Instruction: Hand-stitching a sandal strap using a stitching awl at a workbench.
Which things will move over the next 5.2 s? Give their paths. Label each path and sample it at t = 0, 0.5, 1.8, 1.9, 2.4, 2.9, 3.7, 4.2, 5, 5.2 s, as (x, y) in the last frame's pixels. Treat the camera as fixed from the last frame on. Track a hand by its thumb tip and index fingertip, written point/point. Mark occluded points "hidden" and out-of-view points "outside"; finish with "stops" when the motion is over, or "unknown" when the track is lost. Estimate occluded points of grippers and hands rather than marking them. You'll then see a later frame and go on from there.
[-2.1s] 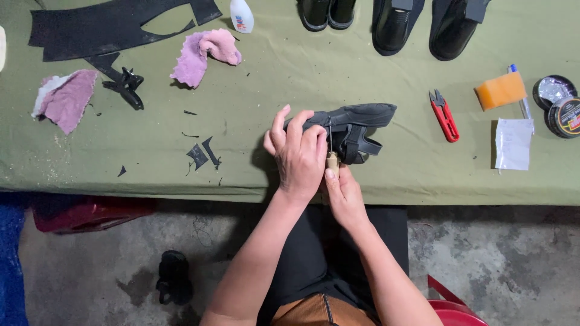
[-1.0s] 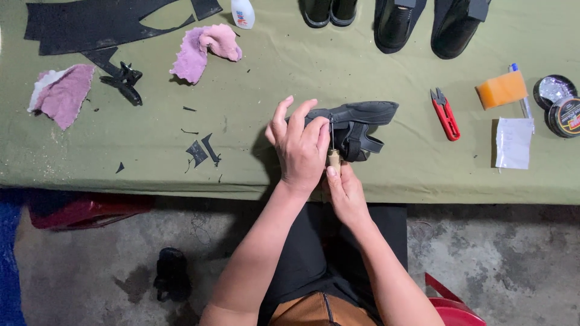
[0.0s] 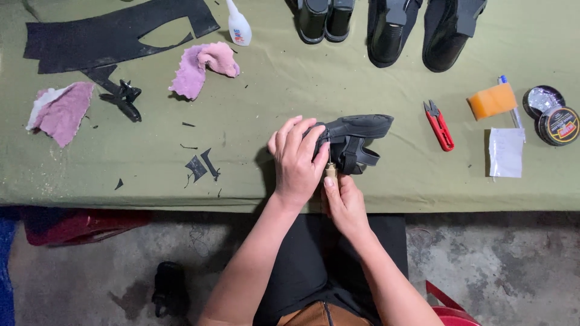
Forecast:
wooden-handled stitching awl: (331, 168) (333, 168) (331, 175) (331, 174) (334, 175) (331, 177) (329, 170) (333, 169) (328, 180) (329, 179)
left hand: (327, 139)/(322, 127) (324, 139)/(324, 138) (321, 141)/(321, 143) (321, 141)/(322, 144) (321, 139)/(321, 142) (320, 141)/(320, 141) (318, 134)/(316, 134) (321, 137)/(321, 133) (319, 145)/(320, 138) (320, 146)/(321, 139)
right hand: (332, 177)/(331, 192) (334, 179)/(335, 191) (339, 186)/(323, 188) (338, 187)/(324, 188) (332, 187)/(333, 190) (339, 188)/(325, 191) (338, 181)/(324, 185) (329, 181)/(337, 186) (337, 190)/(325, 194) (335, 190)/(323, 192)

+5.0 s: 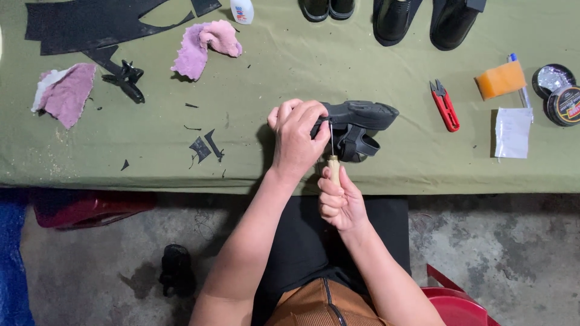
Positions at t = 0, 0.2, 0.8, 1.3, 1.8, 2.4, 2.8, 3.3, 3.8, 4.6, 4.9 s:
black strap sandal: (343, 123) (344, 123) (346, 107) (347, 104) (344, 107) (344, 109) stops
wooden-handled stitching awl: (333, 158) (334, 158) (354, 139) (347, 139) (345, 148) (347, 145) (346, 154) (347, 154) (343, 148) (352, 153) (351, 153)
left hand: (325, 122)/(326, 115) (326, 123)/(326, 115) (336, 116)/(333, 101) (332, 106)/(331, 98) (330, 105)/(330, 99) (327, 113)/(327, 99) (327, 114)/(325, 104) (329, 115)/(328, 107) stops
right hand: (342, 168)/(330, 172) (340, 169)/(328, 171) (361, 144)/(352, 152) (345, 150)/(352, 146) (352, 160)/(335, 157) (344, 160)/(351, 147) (354, 166)/(344, 160) (348, 168)/(347, 158) (355, 162)/(347, 154) (352, 165)/(361, 152) (365, 166)/(359, 154)

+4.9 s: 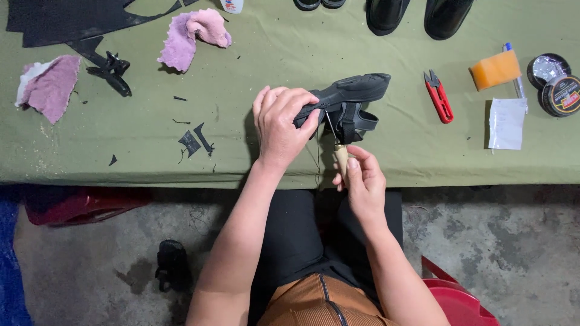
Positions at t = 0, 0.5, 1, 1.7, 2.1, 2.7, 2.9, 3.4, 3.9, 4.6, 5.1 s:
black strap sandal: (334, 105) (336, 105) (335, 105) (335, 107) (335, 105) (335, 103) (334, 104) (332, 98) stops
wooden-handled stitching awl: (340, 148) (341, 147) (340, 148) (341, 148) (343, 146) (345, 145) (346, 146) (343, 140) (337, 133) (339, 134) (341, 136)
right hand: (354, 161)/(349, 148) (354, 160)/(347, 148) (337, 166)/(350, 147) (340, 163)/(351, 147) (344, 163)/(355, 150) (346, 162)/(353, 151) (354, 163)/(361, 149) (346, 156)/(349, 146) (347, 153)/(340, 142) (348, 157)/(341, 143) (345, 158)/(338, 147)

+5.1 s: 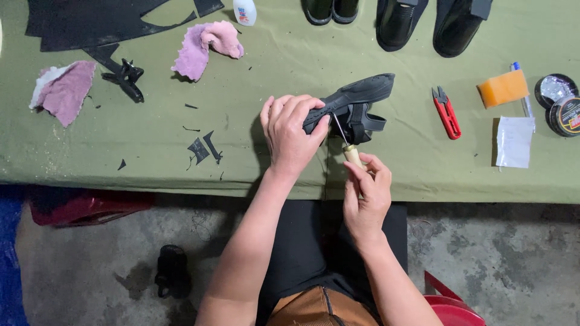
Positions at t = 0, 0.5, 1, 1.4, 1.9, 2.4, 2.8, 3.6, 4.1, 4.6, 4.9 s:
wooden-handled stitching awl: (350, 149) (341, 155) (347, 157) (403, 172) (436, 117) (333, 169) (383, 158) (465, 67) (459, 41) (456, 34) (457, 34)
black stitching thread: (326, 167) (326, 167) (326, 167) (326, 167) (326, 167) (325, 166) (353, 170) (433, 95) (431, 74) stops
right hand: (353, 172)/(347, 161) (348, 175)/(344, 160) (346, 171)/(355, 155) (398, 182)/(406, 165) (421, 131)/(435, 112) (317, 170)/(338, 144) (357, 158)/(361, 154) (443, 85)/(445, 88) (440, 59)/(448, 66) (439, 53)/(443, 59) (437, 52)/(443, 58)

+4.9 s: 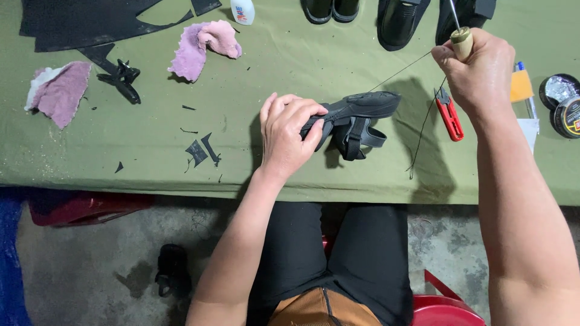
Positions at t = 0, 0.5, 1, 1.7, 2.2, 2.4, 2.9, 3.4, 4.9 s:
black strap sandal: (343, 121) (342, 122) (343, 122) (342, 123) (344, 122) (344, 123) (345, 122) (343, 125) (339, 107)
wooden-handled stitching awl: (460, 35) (465, 34) (470, 54) (374, 85) (381, 82) (385, 99) (396, 195) (367, 212) (376, 133)
black stitching thread: (433, 72) (436, 71) (439, 87) (419, 139) (416, 152) (412, 164) (325, 196) stops
left hand: (319, 119)/(322, 115) (319, 120)/(324, 115) (321, 123)/(323, 117) (331, 132)/(330, 117) (337, 127)/(335, 106) (336, 127)/(334, 106) (339, 131)/(343, 117) (329, 119)/(334, 121) (321, 136)/(323, 102)
right hand: (440, 53)/(446, 60) (444, 53)/(448, 58) (450, 72)/(456, 76) (373, 108)/(375, 96) (372, 101)/(382, 96) (379, 117)/(384, 113) (363, 204)/(364, 192) (345, 216)/(345, 201) (363, 138)/(367, 124)

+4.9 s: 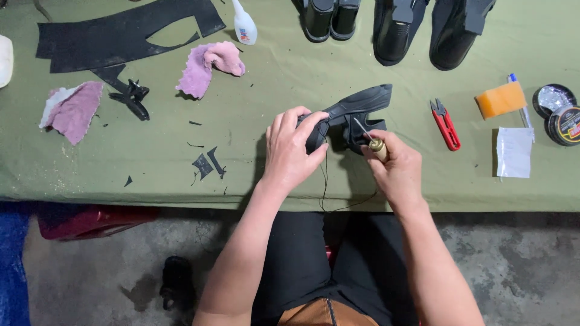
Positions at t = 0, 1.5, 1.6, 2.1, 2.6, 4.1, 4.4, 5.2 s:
wooden-handled stitching awl: (375, 144) (377, 139) (387, 148) (354, 164) (352, 164) (349, 163) (351, 160) (346, 159)
right hand: (363, 149)/(366, 136) (353, 144)/(358, 145) (363, 153)/(370, 150) (357, 167)/(352, 166) (354, 167)/(351, 168) (351, 166)/(346, 167) (350, 166)/(352, 160) (343, 165)/(349, 159)

